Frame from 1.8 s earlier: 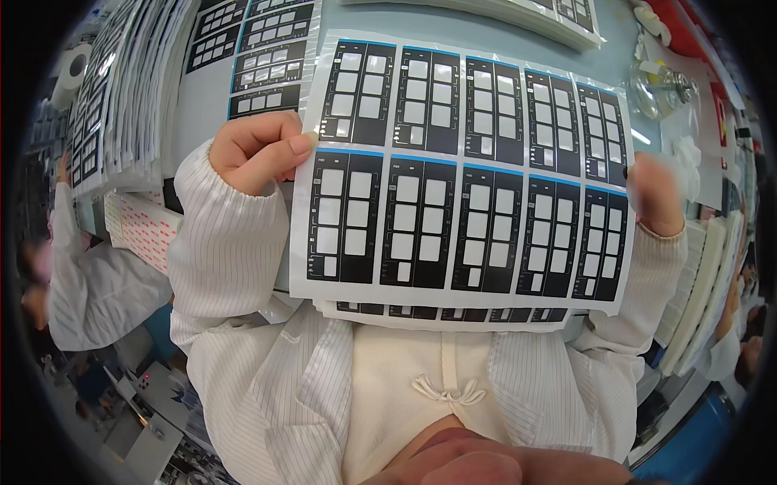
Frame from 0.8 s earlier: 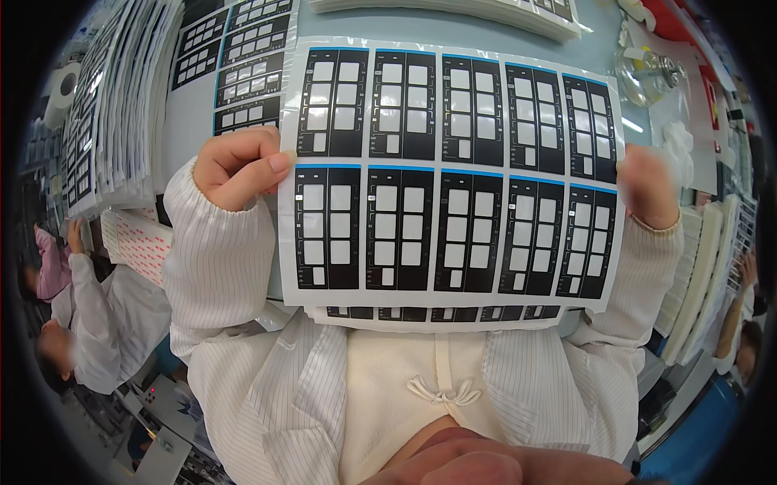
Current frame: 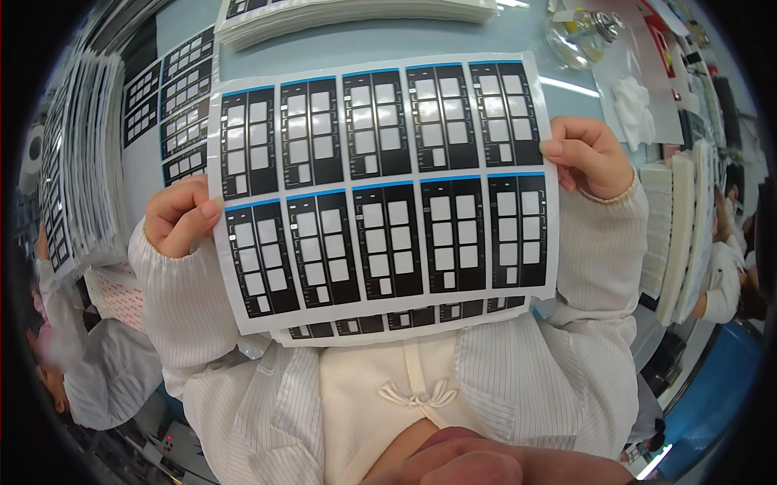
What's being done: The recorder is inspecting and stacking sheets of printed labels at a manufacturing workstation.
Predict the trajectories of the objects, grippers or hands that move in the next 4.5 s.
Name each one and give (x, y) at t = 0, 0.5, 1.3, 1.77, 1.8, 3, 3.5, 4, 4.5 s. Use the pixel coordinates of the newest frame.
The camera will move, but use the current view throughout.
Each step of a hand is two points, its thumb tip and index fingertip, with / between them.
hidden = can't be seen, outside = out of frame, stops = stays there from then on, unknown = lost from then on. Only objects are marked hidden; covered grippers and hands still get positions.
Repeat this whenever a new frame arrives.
printed black label sheet: (382, 181) (378, 182) (388, 164) outside outside outside stops
left hand: (211, 208)/(203, 228) (210, 199)/(201, 222) (236, 206)/(227, 223) (222, 188)/(235, 215) (224, 189)/(236, 217) (226, 180)/(224, 190) (463, 150)/(464, 134) (474, 142)/(478, 111) (478, 139)/(509, 109)
right hand: (549, 141)/(552, 161) (547, 140)/(555, 161) (534, 146)/(515, 131) outside outside (519, 160)/(518, 101) (514, 142)/(519, 116) (505, 141)/(516, 115) (509, 141)/(519, 143)

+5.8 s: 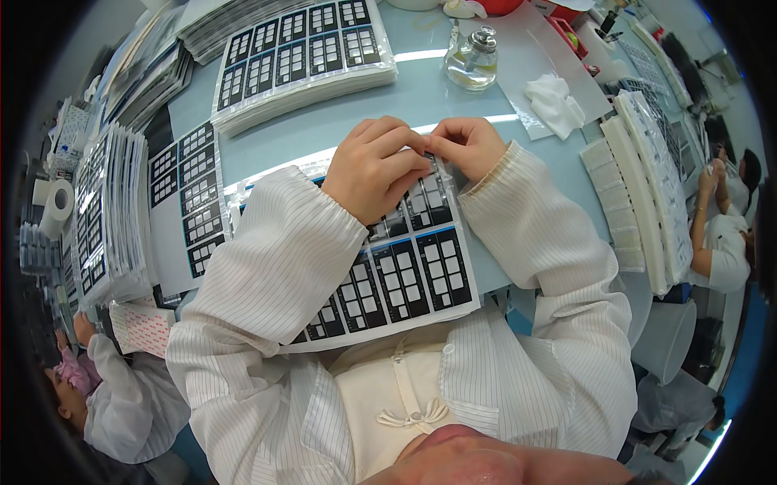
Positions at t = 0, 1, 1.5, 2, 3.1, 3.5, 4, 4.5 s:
printed black label sheet: (363, 247) (351, 252) (352, 247) (357, 250) (348, 255) stops
clear protective plastic film: (395, 224) (384, 264) (379, 252) (377, 256) (356, 276) (356, 278) (348, 273) (348, 275)
left hand: (422, 167)/(415, 166) (342, 296)/(344, 294) (375, 298)/(383, 275) (363, 294)/(363, 284) (279, 302)/(271, 290) (302, 298)/(306, 272) (280, 304)/(287, 295) (268, 285)/(278, 285)
right hand: (425, 139)/(427, 149) (427, 140)/(429, 145) (448, 177)/(442, 152) (451, 223)/(465, 222) (446, 226)/(460, 226) (448, 238)/(457, 221) (439, 243)/(462, 234) (445, 241)/(456, 225)

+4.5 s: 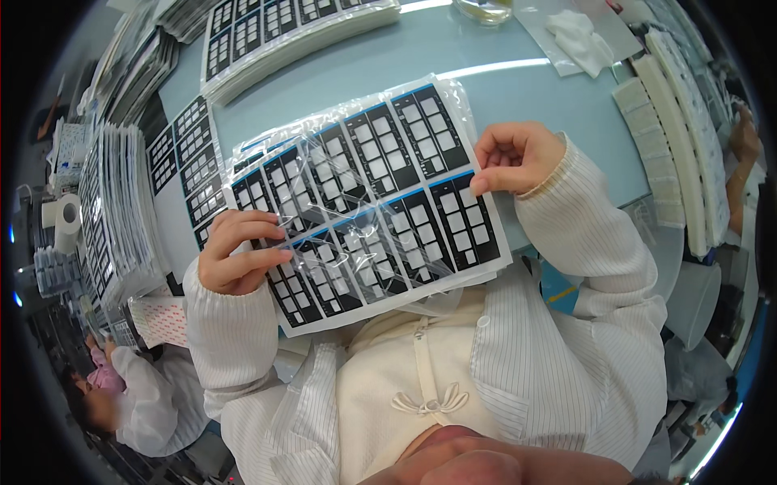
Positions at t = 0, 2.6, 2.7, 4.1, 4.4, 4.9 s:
printed black label sheet: (352, 215) (370, 189) (370, 188) (387, 133) (387, 156) (370, 198)
clear protective plastic film: (363, 235) (297, 320) (297, 319) hidden hidden hidden
left hand: (275, 255)/(284, 255) (245, 353)/(243, 352) (245, 355)/(243, 353) (286, 430)/(281, 433) (250, 456)/(245, 455) (212, 224)/(207, 218)
right hand: (472, 188)/(482, 170) (431, 63)/(441, 77) (431, 63)/(441, 77) (469, 31)/(476, 45) (443, 53)/(449, 63) (449, 62)/(454, 78)

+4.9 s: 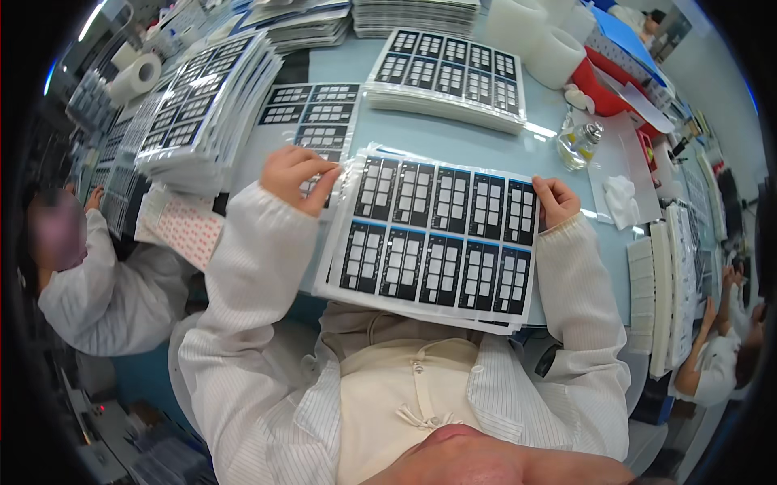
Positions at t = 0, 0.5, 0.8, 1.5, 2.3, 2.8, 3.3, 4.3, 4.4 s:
printed black label sheet: (447, 236) (448, 238) (456, 253) (463, 238) (463, 232) (470, 236) (470, 239) (470, 245) (456, 244)
stack of white sheets with red print: (183, 227) (183, 227) (183, 227) (192, 228) (176, 254) (189, 226) (206, 221) (205, 223) (194, 242)
left hand: (328, 175)/(331, 167) (355, 151)/(357, 145) (325, 159)/(327, 149) (193, 233)/(171, 244) (165, 276)/(176, 261) (153, 238)/(162, 252) (138, 229)/(145, 234) (142, 210)/(158, 204) (149, 225)/(157, 223)
right hand: (537, 178)/(534, 189) (547, 186)/(539, 190) (548, 193)/(540, 198) (553, 190)/(546, 196) stops

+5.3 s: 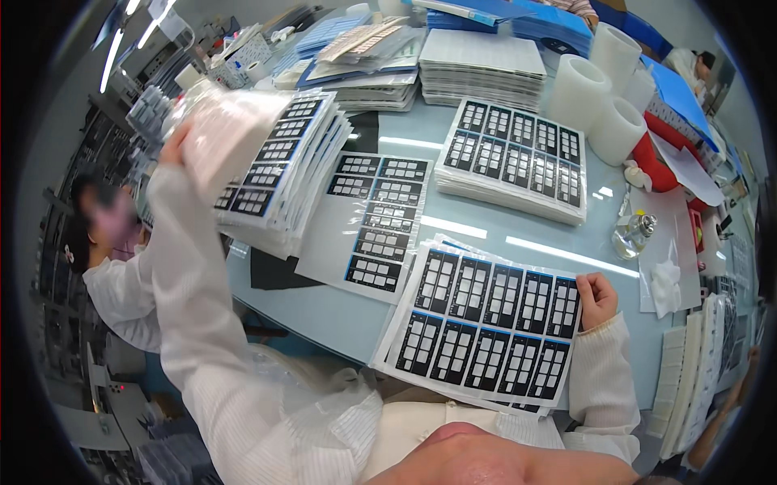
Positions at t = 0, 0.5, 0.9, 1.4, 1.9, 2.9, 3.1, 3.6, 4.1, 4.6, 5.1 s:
stack of white sheets with red print: (225, 136) (358, 32) (367, 34) (383, 35) (351, 40) stops
left hand: (184, 129)/(195, 129) (344, 23)/(337, 27) (348, 28)/(324, 29) (383, 45)/(388, 25) (389, 44)/(368, 15) (414, 241)/(413, 240) (417, 261)/(414, 259) (410, 254)/(411, 252) (409, 256)/(411, 256) (416, 259)/(417, 262) (417, 265)/(422, 276)
right hand: (581, 277)/(578, 285) (582, 284)/(581, 292) (585, 285)/(583, 292) (583, 286)/(582, 293) (586, 286)/(585, 293) (603, 275)/(598, 272) (607, 270)/(599, 271) (615, 284)/(606, 288) (618, 287)/(607, 290) (612, 287)/(602, 288) (621, 285)/(609, 288)

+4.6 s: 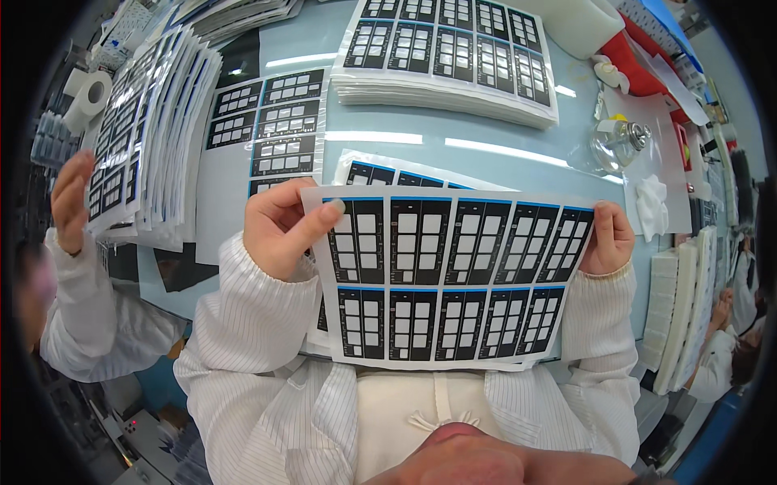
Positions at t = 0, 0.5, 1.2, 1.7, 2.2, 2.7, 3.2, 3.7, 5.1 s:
printed black label sheet: (466, 289) (483, 278) (474, 276) (475, 277) (472, 278) (467, 281) (463, 274) (459, 272) (464, 267)
left hand: (328, 204)/(334, 206) (332, 213)/(346, 223) (324, 219)/(329, 230) (318, 214)/(323, 225) (312, 210)/(324, 216) (305, 209)/(317, 214) (299, 197)/(312, 202) (286, 205)/(302, 197) (289, 206)/(305, 203)
right hand: (606, 208)/(592, 208) (616, 206)/(600, 208) (617, 210)/(602, 216) (615, 216)/(601, 218) (611, 216)/(597, 218) (606, 215)/(593, 217) (604, 211)/(585, 216) (599, 215)/(571, 230) (569, 284)/(573, 294)

